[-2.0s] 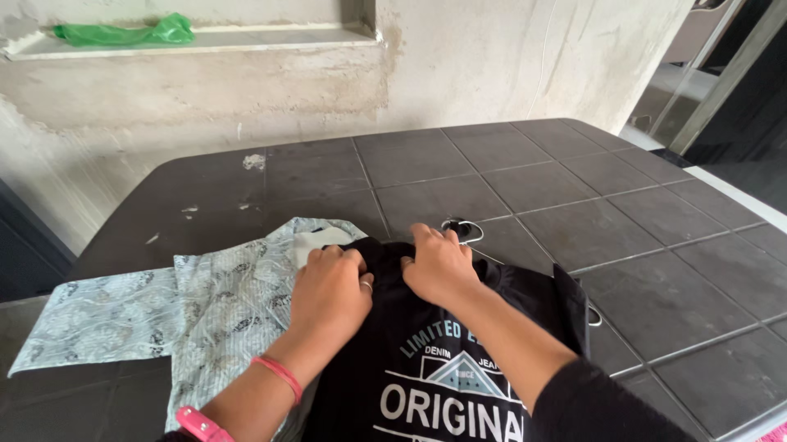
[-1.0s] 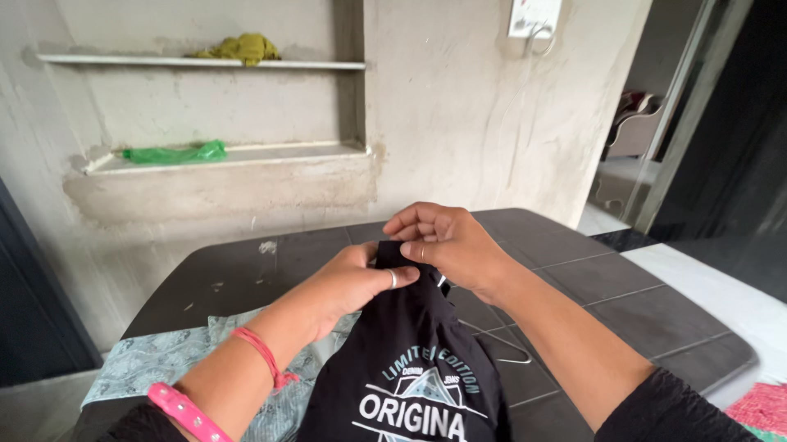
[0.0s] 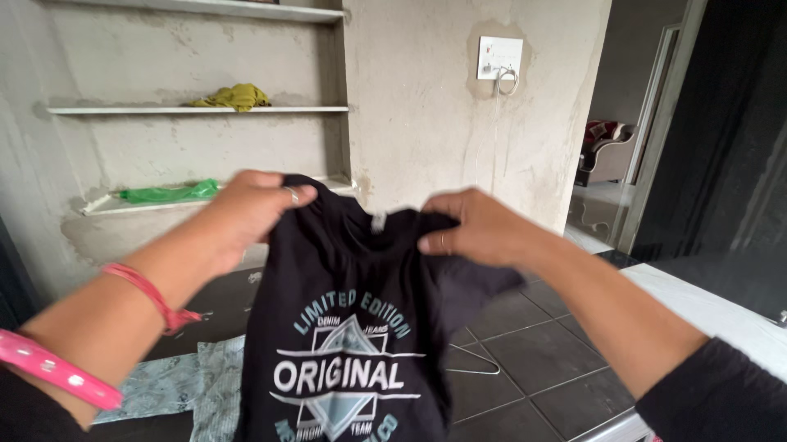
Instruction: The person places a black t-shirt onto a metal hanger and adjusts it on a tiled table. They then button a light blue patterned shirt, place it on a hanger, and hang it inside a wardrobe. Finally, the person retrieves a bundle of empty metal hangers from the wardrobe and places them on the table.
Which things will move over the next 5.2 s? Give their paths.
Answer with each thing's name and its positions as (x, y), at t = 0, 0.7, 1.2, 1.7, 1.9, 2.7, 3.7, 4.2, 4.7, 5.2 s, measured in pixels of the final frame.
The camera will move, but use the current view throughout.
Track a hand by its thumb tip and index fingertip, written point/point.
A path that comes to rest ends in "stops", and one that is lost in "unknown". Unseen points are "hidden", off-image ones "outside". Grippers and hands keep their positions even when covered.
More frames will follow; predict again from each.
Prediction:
black printed t-shirt: (350, 350) (356, 203) (368, 360) (372, 357) (370, 359) (367, 361) (360, 366) (363, 359) (362, 362) (369, 361)
left hand: (309, 194)/(312, 204) (283, 129)/(289, 123) (288, 434)/(301, 440) (417, 406)/(397, 355) (446, 412)/(426, 368) (443, 417)/(425, 377) (407, 404)/(413, 383) (404, 390)/(399, 385) (394, 400)/(398, 393) outside/(367, 374)
right hand: (428, 253)/(423, 231) (440, 152)/(429, 154) (454, 402)/(446, 386) (487, 383)/(478, 360) (472, 382)/(473, 340) (458, 363)/(464, 357) (426, 415)/(421, 393) (405, 427)/(413, 386) outside/(413, 390) (395, 433)/(409, 386)

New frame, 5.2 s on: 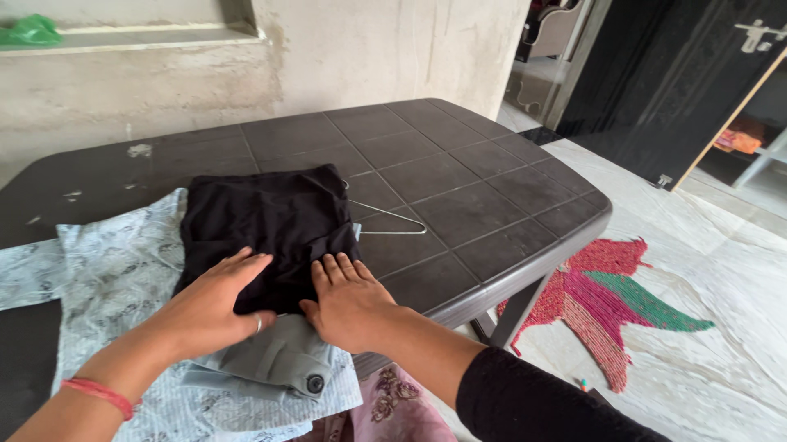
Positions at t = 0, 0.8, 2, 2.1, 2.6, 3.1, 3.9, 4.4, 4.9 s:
black printed t-shirt: (268, 237) (266, 232) (226, 222) (242, 226) (283, 261) (282, 276) (294, 296) stops
left hand: (270, 317)/(269, 251) (223, 291)/(237, 276) (153, 30)/(139, 28) (163, 57)/(151, 45) (258, 139)/(279, 130) (276, 166)/(283, 166) (303, 235)/(312, 206) (295, 248)/(308, 217) (295, 247)/(311, 213)
right hand: (302, 304)/(319, 260) (333, 286)/(320, 273) (343, 65)/(334, 74) (352, 83)/(341, 95) (357, 155)/(354, 152) (352, 180)/(351, 175) (345, 218)/(350, 216) (342, 243)/(336, 217) (338, 251)/(333, 217)

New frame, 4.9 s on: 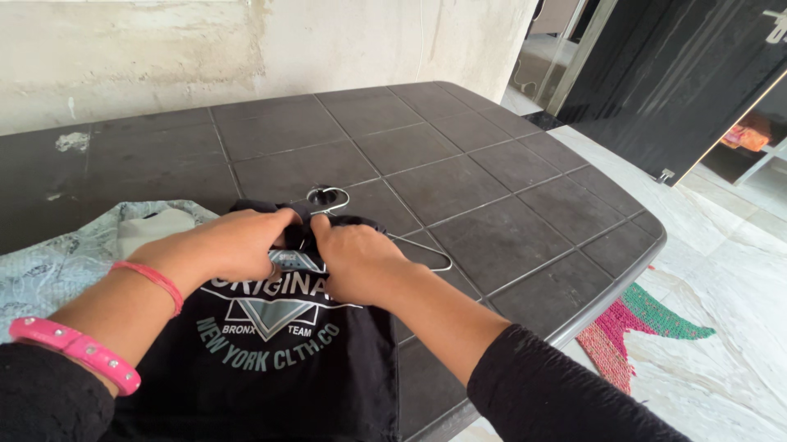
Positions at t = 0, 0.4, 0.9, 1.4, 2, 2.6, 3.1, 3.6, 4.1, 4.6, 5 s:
black printed t-shirt: (271, 338) (283, 325) (277, 324) (262, 328) (258, 303) (237, 319) (250, 314) (196, 314) (137, 309) (88, 305) (43, 275)
metal wire hanger: (317, 216) (317, 216) (317, 216) (322, 210) (302, 194) (495, 200) outside (287, 96) outside outside outside
left hand: (274, 274)/(296, 225) (275, 276)/(288, 229) (271, 279)/(294, 223) (298, 273)/(278, 258) (251, 276)/(263, 226) (244, 255)/(220, 242) (205, 225)/(249, 212) (206, 266)/(190, 233) (262, 192)/(264, 169) (317, 161)/(200, 130) (284, 155)/(192, 121)
right hand: (333, 283)/(328, 235) (345, 284)/(322, 228) (350, 263)/(331, 219) (320, 252)/(313, 196) (307, 245)/(308, 216) (286, 254)/(302, 215) (344, 193)/(352, 228) (299, 30)/(343, 31) outside outside outside

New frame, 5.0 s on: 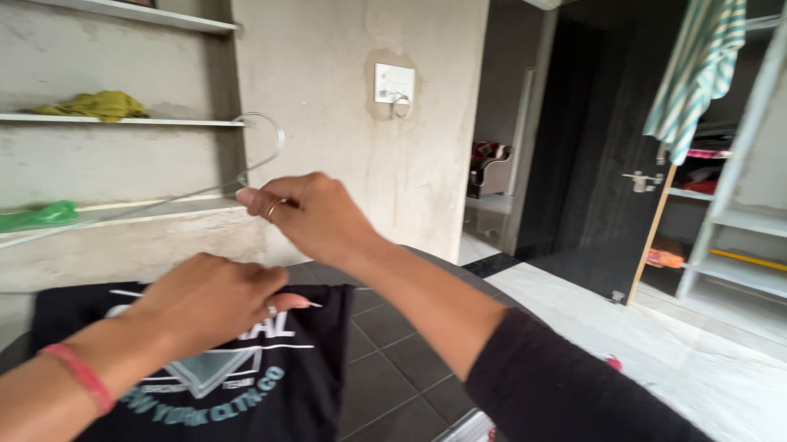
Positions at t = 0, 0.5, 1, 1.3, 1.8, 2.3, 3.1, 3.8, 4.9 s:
black printed t-shirt: (197, 368) (188, 367) (230, 362) (257, 368) (294, 369) (277, 370) (299, 357) (392, 417) (362, 375)
metal wire hanger: (228, 223) (215, 216) (235, 205) (244, 212) (266, 231) (260, 236) (284, 226) (307, 295) (327, 279)
small blue-grey trousers: outside outside outside outside outside outside outside hidden (408, 390)
left hand: (297, 306)/(257, 296) (286, 298)/(249, 293) (278, 288)/(228, 289) (291, 291)/(229, 308) (251, 310)/(223, 309) (148, 305)/(117, 337) (266, 331)/(225, 344) (344, 331)/(348, 345) (318, 383)/(325, 384)
right hand: (242, 197)/(256, 211) (272, 203)/(284, 220) (291, 187)/(312, 207) (299, 187)/(324, 206) (304, 209)/(334, 220) (293, 215)/(325, 229) (323, 219)/(327, 233) (330, 310)/(332, 325) (346, 290)/(343, 294)

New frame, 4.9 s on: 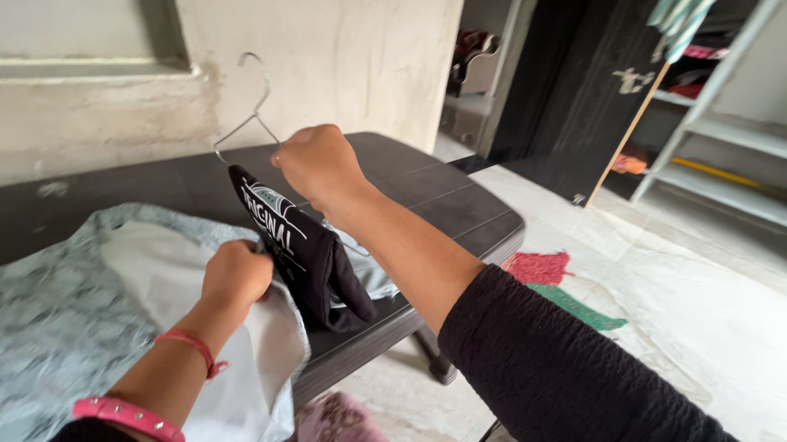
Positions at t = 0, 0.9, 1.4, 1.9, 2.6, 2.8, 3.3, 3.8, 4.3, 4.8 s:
black printed t-shirt: (301, 252) (289, 266) (279, 270) (269, 273) (334, 172) (308, 173) outside outside (86, 375) (113, 361)
metal wire hanger: (256, 147) (201, 183) (179, 200) (200, 197) (320, 18) outside outside outside (67, 211) (109, 239)
light blue patterned shirt: (141, 319) (156, 347) (120, 350) (103, 331) stops
small blue-grey trousers: (366, 270) (366, 270) (366, 270) (366, 270) (331, 274) (328, 269) (252, 348) outside outside hidden
left hand: (260, 263)/(270, 266) (176, 338)/(168, 319) outside (161, 300)/(142, 256) (275, 156)/(272, 98) (253, 88)/(238, 28) (190, 91)/(118, 80) (169, 144)/(70, 194) (171, 263)/(128, 278) (170, 270)/(145, 279)
right hand: (280, 160)/(277, 166) (243, 186)/(229, 192) (220, 205)/(208, 212) (239, 197)/(234, 197) (361, 17)/(365, 29) outside outside (74, 16)/(107, 38) (150, 198)/(148, 199) (162, 226)/(172, 229)

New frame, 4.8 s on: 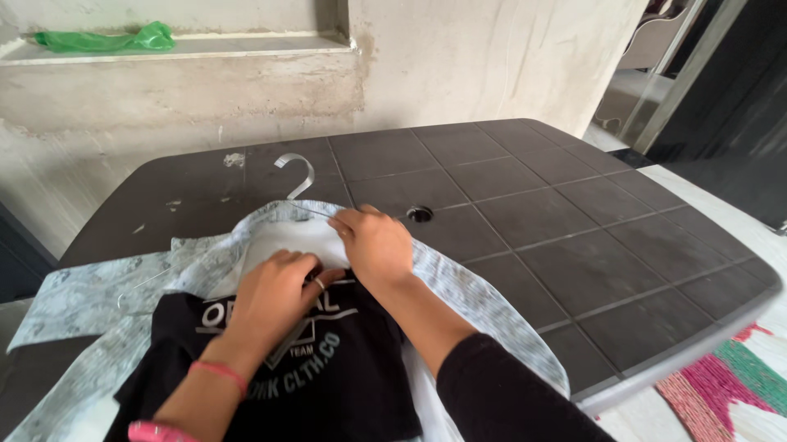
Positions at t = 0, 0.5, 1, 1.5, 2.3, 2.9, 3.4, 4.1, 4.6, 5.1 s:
black printed t-shirt: (277, 366) (283, 347) (285, 374) (283, 357) (307, 343) (342, 314) (290, 347) (293, 329) (362, 360) (362, 340)
metal wire hanger: (285, 231) (290, 240) (299, 255) (312, 248) (326, 233) (302, 231) (293, 230) stops
light blue patterned shirt: (264, 313) (264, 313) (264, 313) (264, 313) (223, 294) (231, 302) (210, 302) (237, 326) (246, 326) (271, 320)
left hand: (337, 275)/(311, 278) (272, 251)/(268, 242) (228, 282)/(203, 256) (184, 284)/(172, 285) (208, 267)/(196, 268) (351, 384)/(372, 372) (157, 333)/(168, 329) (157, 318)/(126, 323) (339, 289)/(338, 288) (356, 273)/(368, 261)
right hand: (333, 223)/(340, 225) (336, 233)/(348, 239) (347, 245)/(362, 254) (359, 237)/(371, 243) (363, 217)/(382, 228) (332, 228)/(340, 231) (287, 284)/(284, 269) (172, 408)/(169, 337) (364, 298)/(360, 286) (411, 230)/(421, 227)

